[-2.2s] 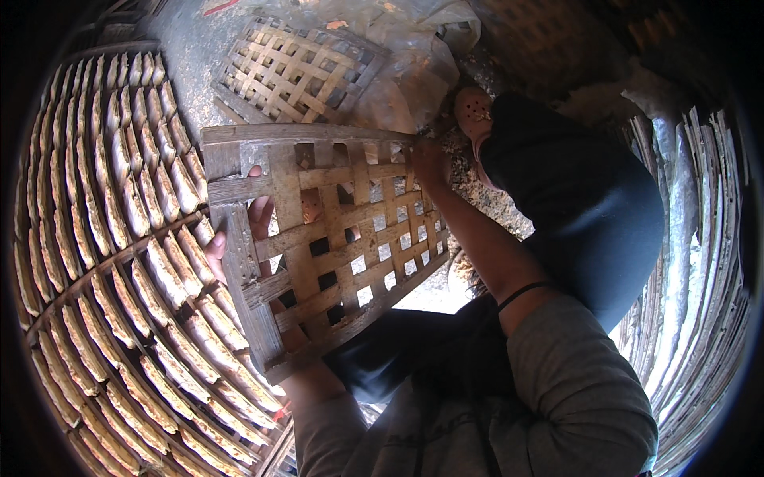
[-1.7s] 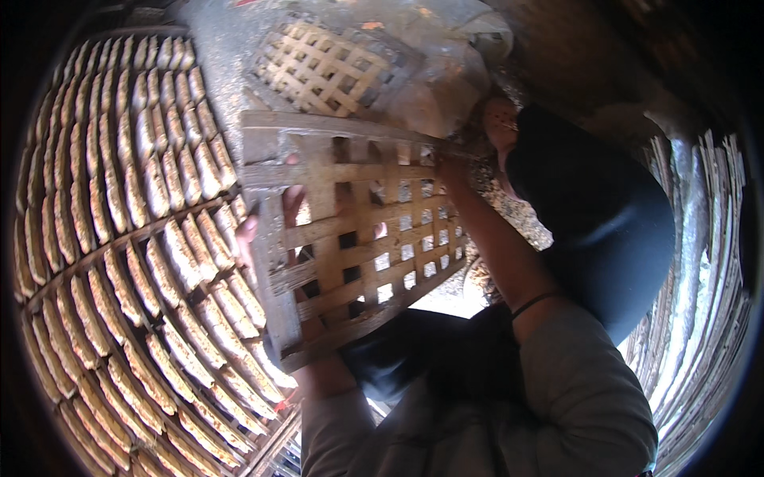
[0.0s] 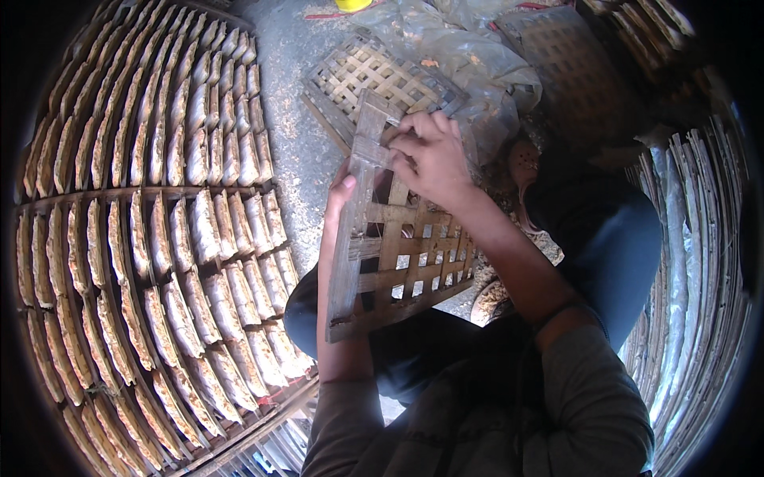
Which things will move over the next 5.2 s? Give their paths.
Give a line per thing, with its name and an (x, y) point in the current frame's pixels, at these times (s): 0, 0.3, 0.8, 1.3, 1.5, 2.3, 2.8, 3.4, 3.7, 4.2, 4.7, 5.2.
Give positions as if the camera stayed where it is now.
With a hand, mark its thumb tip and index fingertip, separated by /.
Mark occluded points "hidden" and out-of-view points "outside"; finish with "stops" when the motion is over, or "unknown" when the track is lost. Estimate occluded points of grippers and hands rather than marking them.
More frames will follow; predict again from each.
woven bamboo lattice tray: (403, 224) (401, 214) (395, 222) (390, 215) (389, 219) (397, 232) (404, 237) (415, 226) (403, 228) stops
left hand: (350, 177)/(366, 150) (358, 163)/(375, 140) (351, 148)/(376, 133) (333, 153)/(365, 135) (333, 155)/(363, 138) (346, 164)/(365, 129) (358, 170)/(366, 135) (355, 158)/(362, 127) (344, 160)/(356, 129) (343, 161)/(356, 131) (356, 160)/(364, 129) (344, 160)/(360, 129)
right hand: (396, 153)/(396, 146) (391, 134)/(393, 127) (410, 148)/(409, 143) (415, 268)/(411, 264) (433, 280)/(429, 270) (435, 297)/(432, 292) (427, 295)/(428, 300) (426, 285)/(428, 284) (429, 290)/(428, 286) (434, 298)/(437, 297) (435, 298)/(440, 297) (427, 299)/(417, 290)

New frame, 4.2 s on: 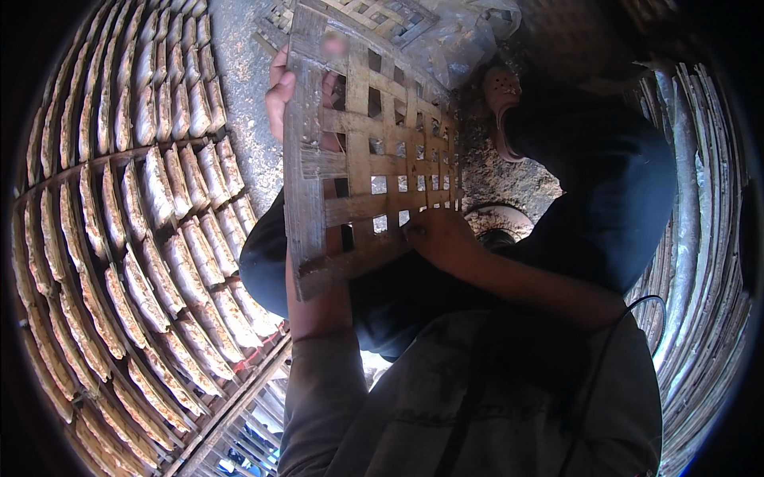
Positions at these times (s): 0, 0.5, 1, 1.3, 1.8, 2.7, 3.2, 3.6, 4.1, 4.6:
woven bamboo lattice tray: (365, 149) (376, 147) (373, 149) (365, 153) (375, 150) (367, 150) (376, 154) (385, 159) (390, 161) (376, 155)
left hand: (287, 72)/(304, 42) (302, 68)/(314, 37) (288, 70)/(309, 40) (291, 73)/(307, 39) (306, 68)/(326, 30) (286, 74)/(306, 41) (293, 73)/(302, 43) (317, 83)/(321, 45) (314, 93)/(322, 47) (289, 87)/(302, 50)
right hand: (408, 234)/(411, 233) (409, 233)/(415, 233) (400, 235)/(387, 225) (399, 237)/(391, 232) (391, 240)/(387, 232) (397, 238)/(401, 234) (390, 248)/(402, 245) (398, 255)/(405, 248) (434, 235)/(433, 229) (396, 250)/(397, 237)

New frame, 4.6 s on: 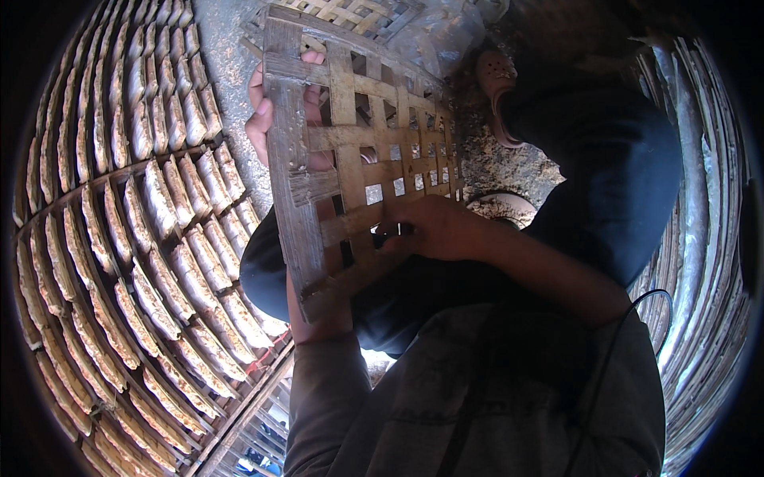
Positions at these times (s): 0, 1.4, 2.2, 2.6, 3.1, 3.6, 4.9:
woven bamboo lattice tray: (356, 159) (345, 160) (344, 160) (343, 160) (349, 163) (343, 165) (339, 169)
left hand: (258, 103)/(270, 61) (242, 106)/(259, 63) (239, 109)/(256, 68) (238, 108)/(279, 65) (255, 107)/(269, 62) (248, 112)/(265, 67) (240, 118)/(280, 76)
right hand: (388, 251)/(389, 237) (392, 252)/(380, 246) (405, 225)/(412, 223) (390, 235)/(400, 231) (394, 239)/(395, 235) (414, 224)/(417, 224) (431, 224)/(444, 216)

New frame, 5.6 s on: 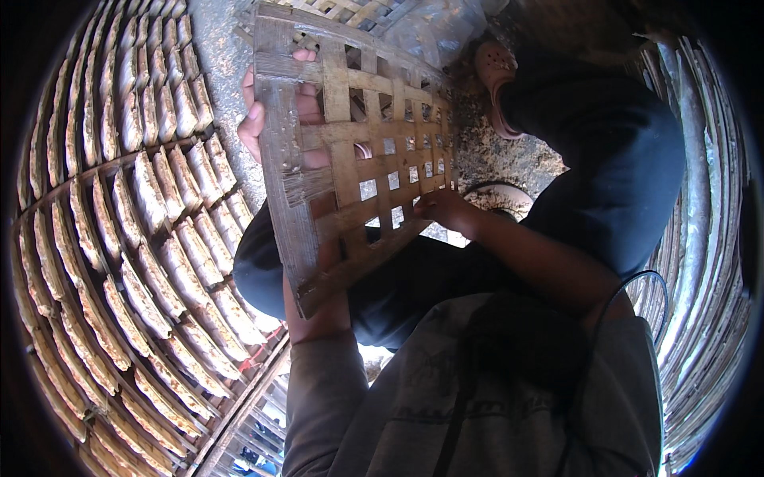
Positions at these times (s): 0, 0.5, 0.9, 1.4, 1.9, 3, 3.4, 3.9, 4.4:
woven bamboo lattice tray: (350, 155) (345, 154) (347, 153) (345, 155) (349, 154) (332, 165) (346, 153) (339, 158) (345, 161)
left hand: (249, 103)/(279, 58) (240, 108)/(260, 62) (242, 106)/(261, 63) (243, 108)/(264, 65) (242, 111)/(263, 67) (231, 114)/(250, 69) (236, 112)/(256, 66) (231, 116)/(256, 70) (243, 113)/(268, 65)
right hand: (415, 212)/(417, 214) (428, 196)/(439, 197) (434, 211)/(442, 208) (435, 206)/(441, 208) (420, 206)/(419, 206) (422, 215)/(422, 212) (451, 201)/(458, 199) (430, 220)/(433, 222) (404, 229)/(404, 226)

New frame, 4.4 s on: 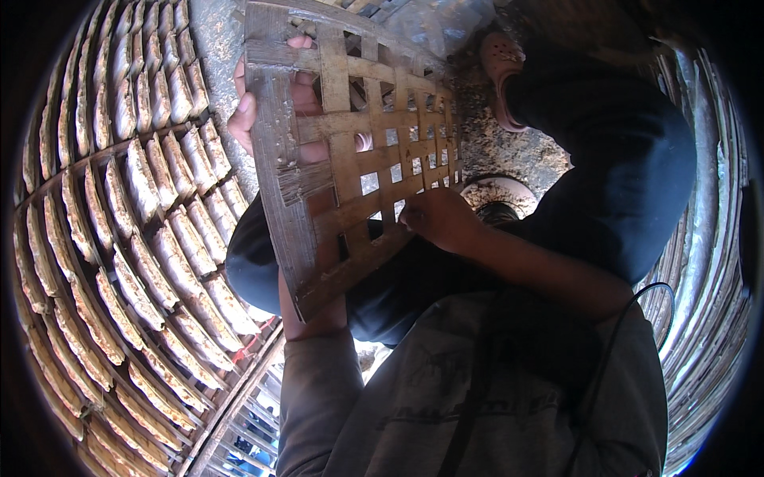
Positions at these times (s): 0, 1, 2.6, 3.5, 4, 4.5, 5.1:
woven bamboo lattice tray: (349, 147) (360, 152) (376, 156) (346, 155) (332, 160) (338, 155) (339, 155)
left hand: (241, 94)/(270, 44) (266, 93)/(283, 40) (280, 95)/(293, 35) (237, 106)/(261, 51) (229, 114)/(260, 56) (230, 111)/(276, 53) (237, 108)/(263, 58)
right hand: (406, 219)/(406, 216) (424, 217)/(414, 215) (415, 222)/(417, 214) (450, 197)/(452, 197) (431, 198)/(432, 199) (437, 194)/(437, 195) (438, 198)/(437, 199)

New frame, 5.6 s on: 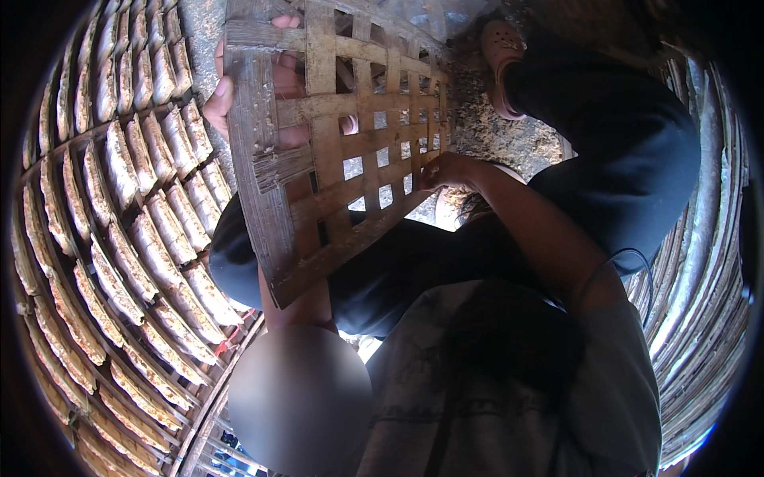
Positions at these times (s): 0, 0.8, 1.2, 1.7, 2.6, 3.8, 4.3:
woven bamboo lattice tray: (334, 130) (320, 140) (322, 137) (327, 128) (322, 132) stops
left hand: (226, 73)/(265, 21) (198, 92)/(253, 33) (202, 89)/(257, 31) (209, 81)/(261, 29) (208, 84)/(256, 38) (211, 82)/(256, 39) (206, 86)/(250, 42)
right hand: (426, 188)/(423, 185) (461, 175)/(462, 174) (451, 182)/(446, 178) (443, 173)/(438, 174) (440, 176)/(442, 177) (444, 177)/(450, 178) (430, 177)/(435, 178)

